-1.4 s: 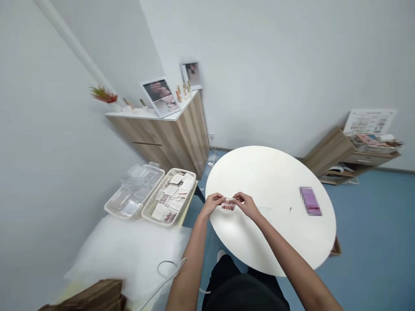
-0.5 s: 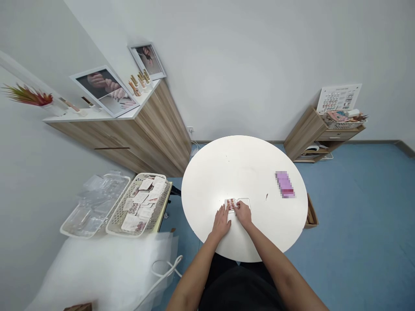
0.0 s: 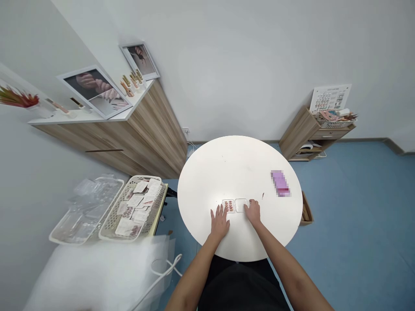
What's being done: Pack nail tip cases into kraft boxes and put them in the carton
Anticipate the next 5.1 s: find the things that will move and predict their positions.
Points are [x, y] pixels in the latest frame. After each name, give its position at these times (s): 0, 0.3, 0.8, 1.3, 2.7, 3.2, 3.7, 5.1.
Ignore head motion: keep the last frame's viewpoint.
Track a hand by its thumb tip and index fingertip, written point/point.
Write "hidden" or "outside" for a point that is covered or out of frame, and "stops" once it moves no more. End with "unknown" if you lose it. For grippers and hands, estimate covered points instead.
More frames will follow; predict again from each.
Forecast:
clear plastic nail tip case: [234, 206] [235, 206] [230, 207] [228, 206] [231, 184] stops
white foam wrap sheet: [94, 276] [94, 276] [94, 276] [94, 276] [94, 276] [94, 276] [83, 298] [231, 204]
left hand: [227, 220]/[227, 207] [229, 221]/[227, 208] [221, 223]/[223, 205] [225, 223]/[229, 208] [144, 274]/[147, 266] [132, 288]/[128, 277] [94, 293]/[107, 290] [214, 210]/[220, 206]
right hand: [246, 204]/[248, 201] [248, 203]/[247, 202] [232, 216]/[229, 208] [229, 226]/[227, 211] [171, 240]/[164, 238] [145, 271]/[134, 275] [126, 268]/[120, 268] [253, 206]/[248, 203]

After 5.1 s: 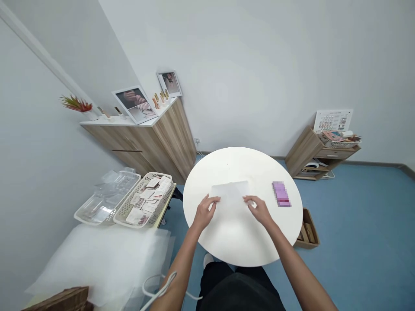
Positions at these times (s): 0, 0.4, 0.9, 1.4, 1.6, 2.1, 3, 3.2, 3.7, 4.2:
clear plastic nail tip case: [233, 189] [233, 189] [233, 189] [232, 186] [232, 188] [240, 185] [221, 210] stops
white foam wrap sheet: [230, 200] [232, 206] [228, 204] [221, 198] [221, 198] [221, 198] [222, 202] stops
left hand: [215, 202]/[220, 200] [217, 229]/[226, 223] [224, 230]/[227, 216] [226, 218]/[221, 203] [225, 218]/[221, 201] [225, 218]/[221, 201] [211, 227]/[217, 221] [212, 226]/[217, 221] [208, 220]/[211, 219] [215, 228]/[224, 217]
right hand: [250, 205]/[245, 202] [247, 228]/[239, 224] [244, 227]/[235, 222] [240, 201]/[235, 192] [236, 195]/[235, 185] [243, 192]/[242, 182] [234, 221]/[229, 214] [239, 223]/[234, 222] [236, 214]/[234, 216] [236, 214]/[232, 212]

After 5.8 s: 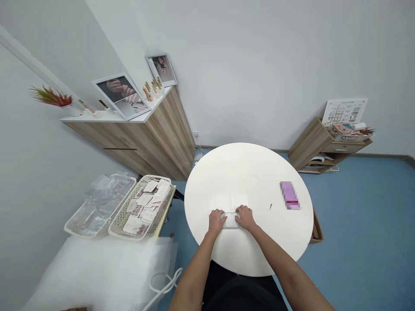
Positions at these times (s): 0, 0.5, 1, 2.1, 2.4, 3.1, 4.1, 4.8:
white foam wrap sheet: [230, 218] [232, 219] [231, 211] [228, 205] [224, 205] [227, 205] [230, 202] [232, 199]
left hand: [225, 216]/[225, 214] [229, 229]/[233, 216] [227, 214]/[227, 213] [227, 224]/[233, 210] [224, 223]/[230, 212] [222, 208]/[223, 208] [226, 211]/[233, 202] [228, 209]/[231, 199]
right hand: [237, 215]/[236, 214] [235, 229]/[231, 217] [237, 213]/[236, 212] [241, 208]/[239, 207] [232, 216]/[228, 207] [229, 216]/[226, 203] [238, 212]/[229, 203] [233, 196]/[234, 193]

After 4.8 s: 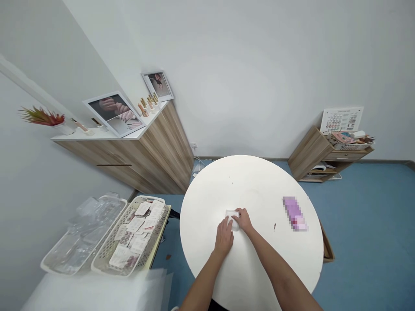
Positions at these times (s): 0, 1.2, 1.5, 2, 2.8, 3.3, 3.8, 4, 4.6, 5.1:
kraft cardboard folding box: hidden outside outside outside outside outside outside outside [135, 303] [242, 235]
left hand: [229, 232]/[232, 219] outside outside outside outside outside unknown
right hand: [234, 216]/[235, 212] [186, 269]/[179, 263] outside outside outside outside outside outside [173, 279]/[168, 280] [269, 234]/[259, 234]

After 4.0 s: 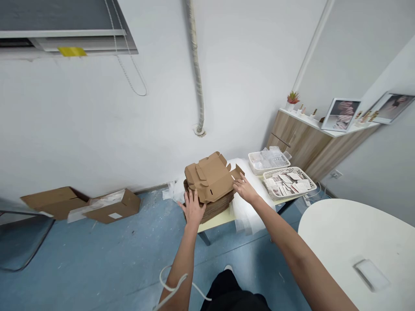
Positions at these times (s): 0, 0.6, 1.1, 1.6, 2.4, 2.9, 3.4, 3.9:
white foam wrap sheet: [371, 274] [371, 274] hidden hidden [367, 262] [394, 290] outside outside
kraft cardboard folding box: [211, 178] [313, 202] outside [369, 244] [325, 225] [348, 243] [374, 275] [390, 281]
left hand: [203, 202]/[197, 190] [289, 206]/[297, 204] [370, 261]/[388, 266] [344, 250]/[360, 240] [308, 238]/[318, 242] [327, 257]/[339, 263] [347, 287]/[363, 298] [347, 285]/[364, 292]
right hand: [236, 186]/[234, 190] [350, 221]/[336, 217] outside [394, 284]/[379, 278] [373, 265]/[378, 271] [398, 296]/[410, 305] outside outside

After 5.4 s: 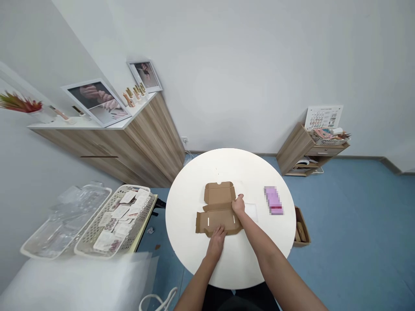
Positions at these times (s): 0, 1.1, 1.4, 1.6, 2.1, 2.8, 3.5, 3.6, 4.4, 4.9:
kraft cardboard folding box: [219, 211] [218, 218] [219, 220] [218, 222] [219, 223] [218, 226] [222, 221] [222, 221] [221, 214] [222, 209]
left hand: [222, 234]/[227, 231] [226, 239]/[221, 213] [227, 245]/[221, 217] [228, 246]/[222, 217] [228, 249]/[222, 218] [199, 244]/[196, 228] [211, 230]/[210, 230] [211, 232]/[209, 230] [225, 238]/[220, 215] [226, 232]/[218, 210]

